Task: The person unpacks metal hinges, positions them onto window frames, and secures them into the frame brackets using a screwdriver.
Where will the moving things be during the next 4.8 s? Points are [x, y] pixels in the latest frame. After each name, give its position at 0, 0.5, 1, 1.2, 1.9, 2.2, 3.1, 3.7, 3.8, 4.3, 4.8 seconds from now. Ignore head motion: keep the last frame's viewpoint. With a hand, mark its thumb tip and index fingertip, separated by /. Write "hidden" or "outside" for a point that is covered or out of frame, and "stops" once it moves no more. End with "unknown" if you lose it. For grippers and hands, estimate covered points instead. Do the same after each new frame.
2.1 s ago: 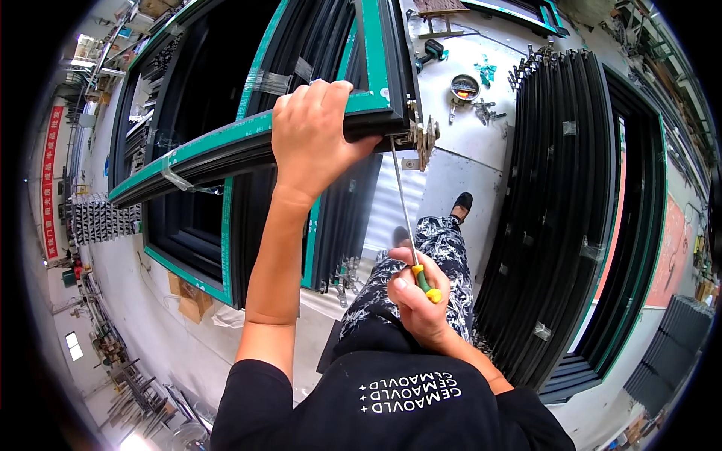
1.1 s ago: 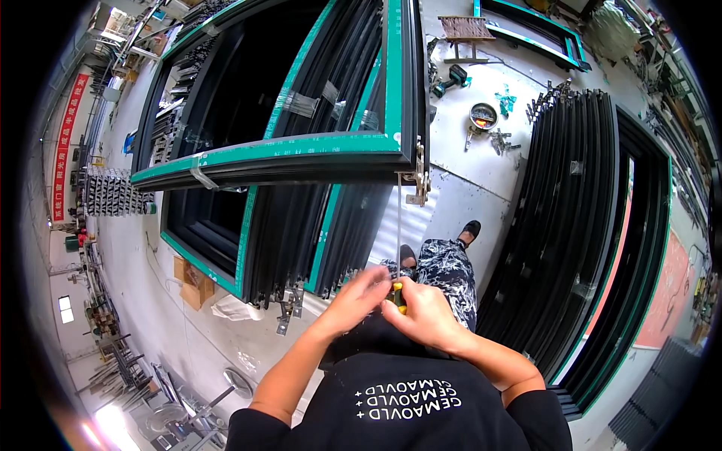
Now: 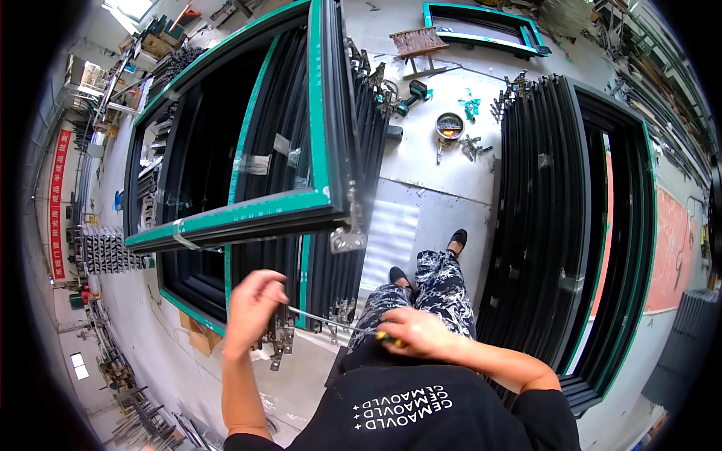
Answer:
yellow-handled screwdriver: [352, 328] [464, 199] [449, 135] [406, 86] [345, 29] [343, 31] [341, 33] [343, 41] [343, 41] [354, 41] [350, 39]
black window frame with green tape: [248, 216] [219, 161] [223, 160] [215, 123] stops
left hand: [281, 285]/[285, 279] [334, 92]/[290, 92] [280, 228]/[264, 231] [258, 106]/[252, 113] [297, 51]/[272, 54] [294, 52]/[271, 54] [295, 50]/[274, 52] [297, 50]/[276, 52] [297, 50]/[276, 51] [285, 48]/[271, 49] [278, 47]/[268, 60]
right hand: [390, 341]/[386, 329] [487, 220]/[487, 207] [466, 148]/[467, 140] [426, 97]/[427, 90] [360, 34]/[363, 28] [359, 35]/[362, 29] [362, 36]/[359, 27] [359, 35]/[356, 46] [358, 35]/[355, 47] [364, 44]/[366, 40] [361, 42]/[363, 37]

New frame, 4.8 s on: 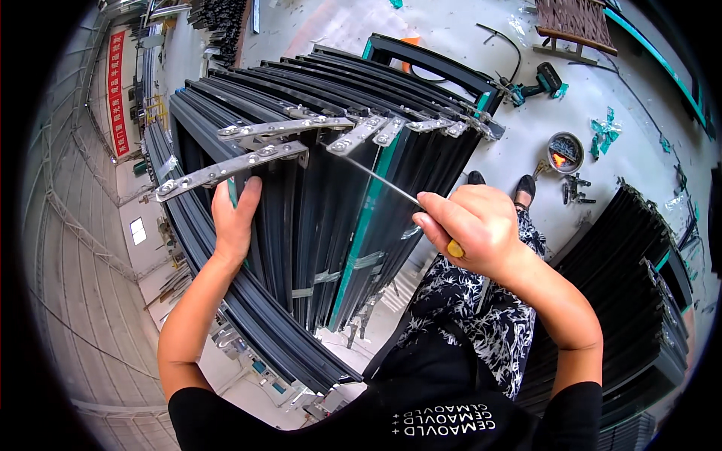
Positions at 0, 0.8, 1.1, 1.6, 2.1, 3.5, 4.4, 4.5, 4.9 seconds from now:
yellow-handled screwdriver: [400, 193] [405, 188] [404, 187] [396, 180] [409, 181] [423, 174] stops
right hand: [422, 213]/[432, 201] [430, 209]/[433, 194] [429, 209]/[430, 193] [449, 211]/[426, 191] [433, 197]/[436, 184] [438, 190]/[446, 181] [436, 192]/[446, 182] [437, 192]/[447, 179] [450, 198]/[447, 180]

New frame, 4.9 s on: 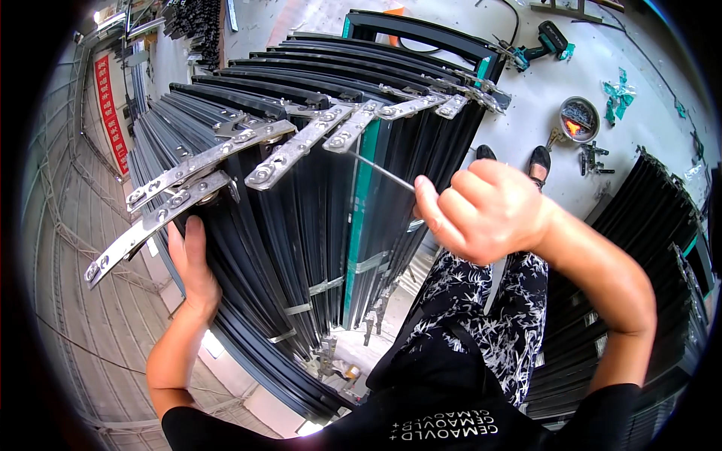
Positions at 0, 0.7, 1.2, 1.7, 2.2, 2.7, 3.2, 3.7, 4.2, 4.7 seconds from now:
yellow-handled screwdriver: [402, 183] [416, 173] [407, 176] [427, 159] [421, 158] [425, 146] [420, 154] [461, 174] [479, 154] [473, 152]
right hand: [446, 203]/[439, 181] [426, 178]/[433, 190] [422, 178]/[422, 197] [442, 181]/[462, 186] [436, 176]/[457, 182] [459, 165]/[459, 152] [442, 151]/[444, 180] [479, 194]/[491, 192] [493, 177]/[507, 173] [498, 178]/[507, 166]

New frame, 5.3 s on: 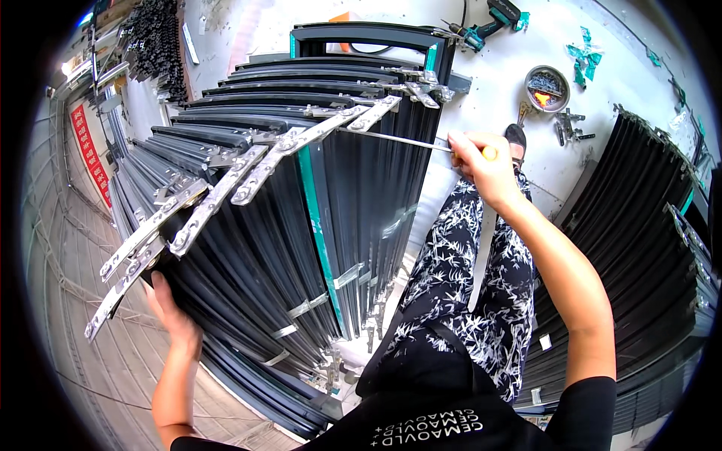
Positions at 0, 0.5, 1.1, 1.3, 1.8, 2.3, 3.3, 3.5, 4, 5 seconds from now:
yellow-handled screwdriver: [417, 143] [425, 156] [437, 137] [437, 131] [436, 135] [438, 133] [443, 120] [447, 120] [449, 124] [413, 202]
left hand: [150, 274]/[158, 247] [153, 271]/[158, 244] [147, 275]/[157, 247] [147, 275]/[157, 250] [144, 286]/[154, 260] [146, 278]/[153, 251] [128, 288]/[138, 256] [128, 287]/[138, 255] unknown
right hand: [447, 139]/[459, 165] [454, 167]/[459, 171] [450, 157]/[468, 151] [458, 153]/[472, 141] [452, 150]/[467, 142] [457, 131]/[459, 148] [455, 128]/[464, 129] [458, 129]/[471, 133] [457, 141]/[473, 137] [436, 170]/[443, 193]

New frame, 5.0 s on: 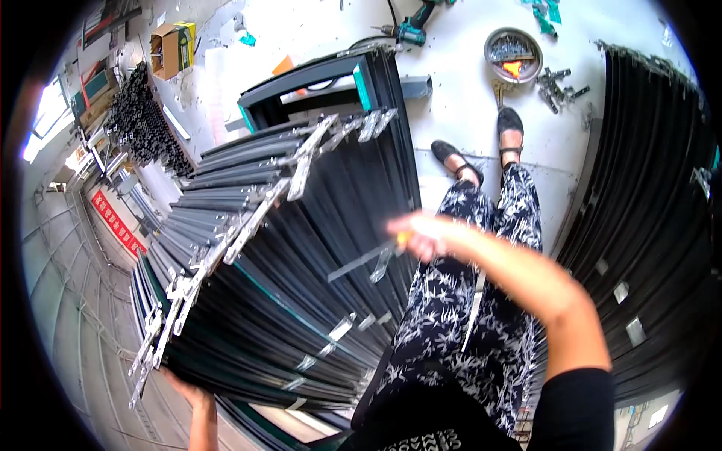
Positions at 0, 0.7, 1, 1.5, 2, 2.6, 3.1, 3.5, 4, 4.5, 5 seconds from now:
yellow-handled screwdriver: [368, 257] [381, 156] [391, 170] [377, 115] [361, 104] [382, 150] [378, 156] [404, 187] [378, 128] stops
right hand: [386, 215]/[400, 237] [395, 167]/[408, 160] [408, 172]/[422, 168] [370, 117]/[383, 116] [370, 87]/[386, 85] [397, 166]/[411, 154] [393, 172]/[409, 164] [421, 185]/[436, 180] [395, 130]/[405, 123] [393, 140]/[401, 131] [395, 140]/[404, 132]

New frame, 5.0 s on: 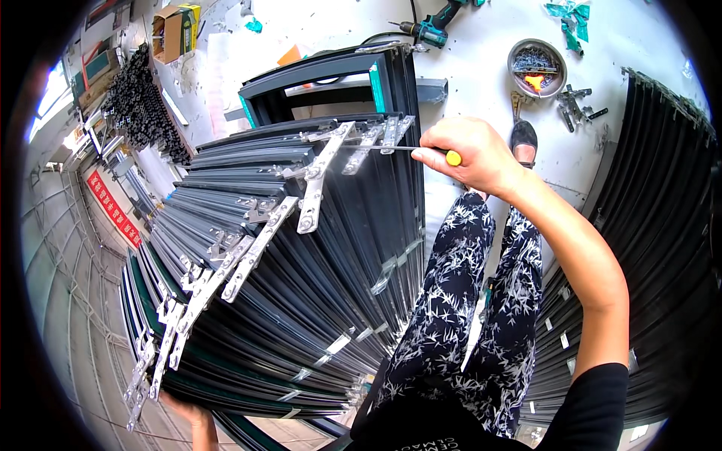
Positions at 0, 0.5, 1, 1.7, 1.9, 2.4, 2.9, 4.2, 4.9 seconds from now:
yellow-handled screwdriver: [402, 149] [406, 146] [408, 149] [407, 149] [402, 146] [404, 145] [395, 155] [435, 149] [432, 154]
right hand: [419, 158]/[430, 150] [425, 163]/[440, 149] [426, 165]/[435, 151] [426, 165]/[442, 155] [430, 156]/[437, 145] [416, 139]/[437, 158] [413, 156]/[423, 156] [449, 133]/[453, 148] [437, 167]/[442, 155]

